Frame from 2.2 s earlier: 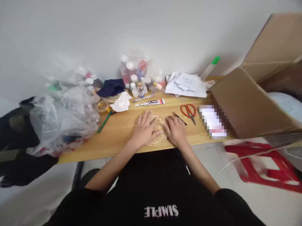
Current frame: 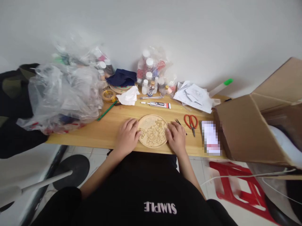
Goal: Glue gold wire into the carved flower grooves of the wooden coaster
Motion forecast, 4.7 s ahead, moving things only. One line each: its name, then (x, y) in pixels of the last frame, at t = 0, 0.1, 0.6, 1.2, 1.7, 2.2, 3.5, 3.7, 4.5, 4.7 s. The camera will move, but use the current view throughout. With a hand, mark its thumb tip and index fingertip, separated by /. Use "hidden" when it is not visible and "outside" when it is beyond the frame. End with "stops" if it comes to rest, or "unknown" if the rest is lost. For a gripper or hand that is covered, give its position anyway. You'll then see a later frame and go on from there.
round wooden coaster with flower pattern: (153, 131) (153, 131) (152, 126) (168, 81) (171, 65) (175, 76) (186, 76) (183, 73) (157, 70) (165, 79)
left hand: (140, 130)/(140, 123) (140, 130)/(139, 126) (141, 125)/(141, 116) (153, 50)/(157, 46) (154, 28)/(155, 21) (167, 46)/(171, 65) (164, 67)/(187, 39) (152, 32)/(176, 22) (138, 32)/(140, 30) (150, 42)/(151, 36)
right hand: (168, 129)/(167, 125) (169, 130)/(167, 126) (167, 127)/(166, 125) (196, 76)/(190, 71) (212, 45)/(199, 50) (226, 45)/(196, 49) (232, 61)/(259, 10) (253, 49)/(232, 22) (192, 58)/(179, 90) (207, 52)/(195, 85)

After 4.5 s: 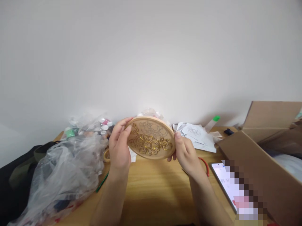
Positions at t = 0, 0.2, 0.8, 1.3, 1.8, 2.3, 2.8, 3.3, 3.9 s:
round wooden coaster with flower pattern: (150, 137) (158, 143) (164, 152) (168, 152) (168, 152) (164, 150) stops
left hand: (130, 125)/(132, 120) (140, 128)/(140, 120) (144, 134)/(146, 122) (159, 144)/(151, 124) (156, 140)/(151, 124) (153, 137)/(151, 123) (152, 137)/(150, 124) (155, 138)/(151, 124) (154, 139)/(151, 124)
right hand: (174, 132)/(172, 154) (184, 126)/(185, 146) (189, 127)/(178, 142) (193, 127)/(186, 144) (192, 128)/(186, 145) (188, 129)/(193, 145) (175, 138)/(174, 139) (172, 141)/(173, 137) (172, 140)/(173, 137)

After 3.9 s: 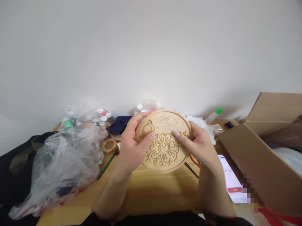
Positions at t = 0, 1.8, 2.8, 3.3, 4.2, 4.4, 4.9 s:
round wooden coaster with flower pattern: (164, 141) (160, 140) (180, 147) (160, 172) (165, 175) (165, 176) (157, 176)
left hand: (155, 131)/(152, 114) (117, 117)/(135, 106) (163, 157)/(152, 128) (147, 168)/(147, 156) (160, 209)/(154, 162) (156, 195)/(149, 158) (139, 170)/(141, 194)
right hand: (173, 131)/(174, 129) (184, 178)/(196, 113) (208, 127)/(200, 110) (170, 161)/(168, 154) (172, 160)/(169, 154) (174, 160)/(169, 154) (181, 160)/(169, 155)

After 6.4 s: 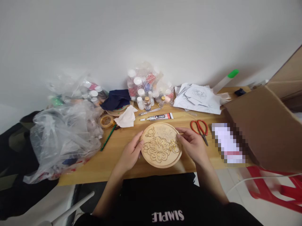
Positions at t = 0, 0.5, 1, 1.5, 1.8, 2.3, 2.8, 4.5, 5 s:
left hand: (145, 140)/(145, 131) (146, 141)/(145, 132) (145, 140)/(145, 133) (145, 141)/(143, 130) (146, 140)/(146, 132) (147, 139)/(148, 133) (147, 140)/(147, 130) (125, 131)/(129, 125) (128, 131)/(132, 124)
right hand: (176, 134)/(174, 130) (176, 133)/(173, 129) (173, 134)/(173, 131) (179, 131)/(178, 128) (175, 133)/(174, 129) (174, 135)/(171, 130) (170, 138)/(168, 130) unknown

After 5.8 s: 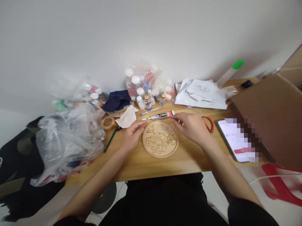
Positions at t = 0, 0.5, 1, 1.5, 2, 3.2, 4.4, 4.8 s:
left hand: (144, 127)/(146, 123) (147, 122)/(150, 122) (147, 124)/(151, 124) (147, 125)/(150, 127) (148, 125)/(150, 127) (147, 125)/(151, 127) (154, 131)/(154, 132) (154, 130)/(153, 132)
right hand: (174, 117)/(173, 119) (167, 122)/(166, 123) (168, 124)/(164, 125) (185, 116)/(181, 114) (179, 117)/(177, 118) (181, 118)/(180, 119) (157, 130)/(157, 130) (159, 128)/(161, 128)

